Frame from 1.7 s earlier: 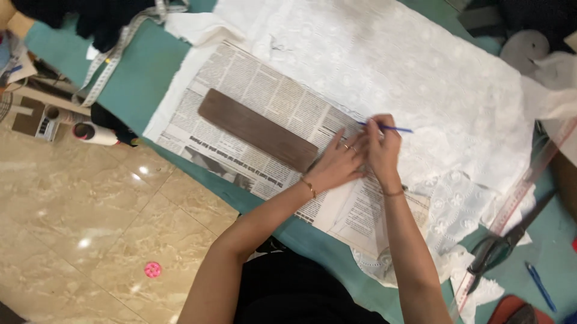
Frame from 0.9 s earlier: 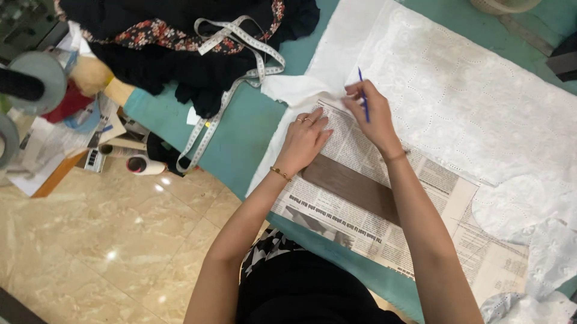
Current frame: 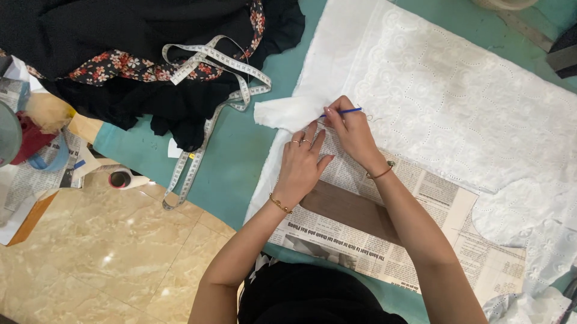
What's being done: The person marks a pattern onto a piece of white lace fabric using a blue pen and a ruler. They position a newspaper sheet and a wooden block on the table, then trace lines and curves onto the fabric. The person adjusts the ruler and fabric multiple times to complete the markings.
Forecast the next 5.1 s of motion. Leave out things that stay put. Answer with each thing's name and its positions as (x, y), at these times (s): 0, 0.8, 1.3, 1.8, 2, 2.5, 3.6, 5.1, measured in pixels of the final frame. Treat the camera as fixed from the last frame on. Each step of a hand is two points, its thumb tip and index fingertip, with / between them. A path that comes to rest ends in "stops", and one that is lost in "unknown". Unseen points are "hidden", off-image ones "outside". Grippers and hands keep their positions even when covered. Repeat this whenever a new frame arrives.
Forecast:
thin blue pen: (342, 112) (339, 120) (348, 126) (356, 129) (357, 130) (299, 114) (258, 225) (262, 214)
left hand: (331, 159)/(322, 132) (332, 159)/(326, 133) (332, 160)/(330, 131) (331, 161)/(329, 132) (331, 159)/(325, 136) (312, 248)/(293, 224) (306, 246)/(293, 225) (306, 249)/(284, 223)
right hand: (328, 109)/(330, 115) (330, 116)/(333, 120) (338, 123)/(342, 128) (346, 124)/(348, 129) (344, 125)/(339, 127) (290, 110)/(286, 125) (251, 232)/(259, 226) (255, 220)/(261, 212)

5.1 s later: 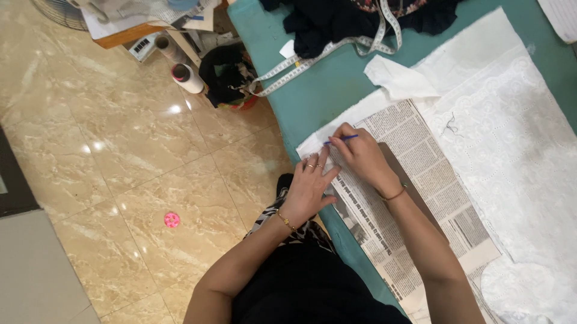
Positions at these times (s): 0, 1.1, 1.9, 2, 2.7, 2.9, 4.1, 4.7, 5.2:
thin blue pen: (341, 140) (353, 129) (364, 128) (372, 124) (396, 124) (393, 126) (451, 106) (407, 134) (418, 131)
left hand: (336, 200)/(339, 165) (345, 176)/(335, 142) (345, 172)/(336, 137) (345, 173)/(336, 138) (358, 167)/(360, 153) (377, 161)/(375, 146) (393, 181)/(378, 146) (396, 182)/(384, 146) (397, 183)/(382, 151)
right hand: (333, 140)/(339, 139) (344, 130)/(349, 131) (358, 127)/(361, 128) (364, 124)/(367, 126) (388, 121)/(390, 124) (385, 124)/(388, 126) (450, 98)/(443, 101) (399, 131)/(399, 132) (409, 129)/(408, 131)

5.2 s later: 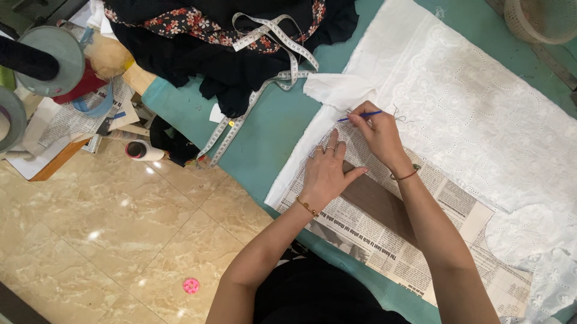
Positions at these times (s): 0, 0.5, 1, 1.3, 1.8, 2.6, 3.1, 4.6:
thin blue pen: (360, 116) (370, 109) (364, 112) (367, 111) (375, 104) (376, 105) (376, 108) (494, 301)
left hand: (366, 171)/(341, 145) (369, 163)/(343, 140) (372, 160)/(352, 131) (373, 160)/(352, 131) (375, 163)/(353, 132) (372, 163)/(353, 132) (371, 164)/(353, 130) (448, 234)/(456, 215)
right hand: (350, 118)/(352, 119) (359, 109)/(361, 111) (355, 113)/(358, 114) (358, 110)/(361, 113) (365, 103)/(367, 107) (367, 103)/(368, 107) (366, 105)/(369, 109) (490, 300)/(500, 294)

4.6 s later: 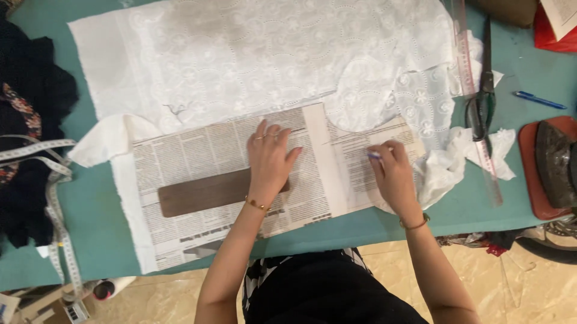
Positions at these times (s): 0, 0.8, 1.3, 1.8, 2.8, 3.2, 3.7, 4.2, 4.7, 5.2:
thin blue pen: (374, 157) (404, 137) (395, 156) (432, 138) (482, 96) (502, 100) (461, 94) (458, 93) (421, 134) (421, 138)
clear ruler with red markings: (472, 95) (472, 95) (472, 95) (472, 95) (472, 86) (449, 91) (419, 96) (420, 95) (419, 89) (421, 90)
white lace fabric: (266, 76) (266, 76) (270, 69) (270, 69) (269, 62) stops
left hand: (298, 149)/(285, 131) (338, 158)/(331, 137) (339, 155)/(332, 136) (340, 154)/(333, 136) (346, 157)/(334, 135) (345, 156)/(334, 134) (344, 153)/(333, 132) (345, 151)/(329, 127) stops
right hand: (372, 159)/(371, 147) (390, 138)/(401, 137) (386, 156)/(388, 152) (418, 131)/(428, 119) (462, 94)/(471, 93) (460, 109)/(466, 89) (440, 105)/(435, 85) (436, 103)/(435, 79) (393, 139)/(393, 125) (396, 138)/(401, 115)

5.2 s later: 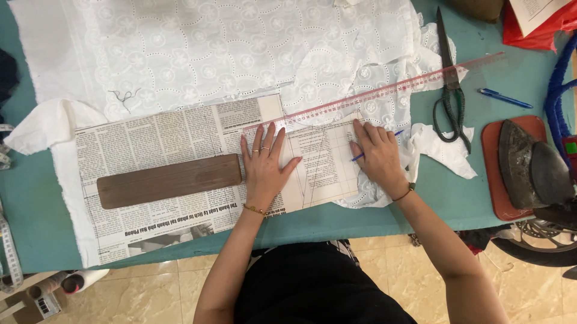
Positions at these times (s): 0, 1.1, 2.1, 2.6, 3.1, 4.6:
clear ruler with red markings: (373, 96) (371, 94) (371, 95) (368, 97) (372, 98) (355, 109)
left hand: (300, 159)/(282, 131) (301, 162)/(282, 131) (301, 162)/(282, 132) (301, 163)/(282, 133) (300, 164)/(283, 134) (314, 196)/(317, 175)
right hand: (353, 145)/(356, 121) (348, 136)/(357, 109) (346, 136)/(352, 111) stops

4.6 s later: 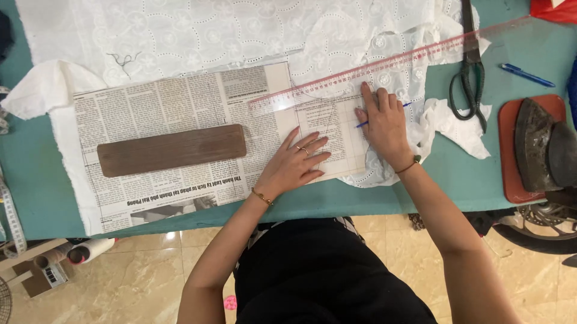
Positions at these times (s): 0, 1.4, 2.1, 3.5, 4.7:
thin blue pen: (383, 115) (382, 116) (383, 114) (288, 114) (218, 144)
brown wooden block: (172, 150) (172, 150) (172, 150) (172, 150) (181, 163)
newspaper pattern sheet: (222, 143) (222, 143) (222, 143) (221, 146) (230, 162)
left hand: (323, 174)/(327, 153) (316, 178)/(311, 172) (313, 190)/(314, 171) (300, 189)/(302, 176) (296, 193)/(301, 171)
right hand: (357, 112)/(364, 84) (356, 112)/(363, 85) (356, 112)/(362, 85) (265, 125)/(258, 95) (198, 180)/(189, 141)

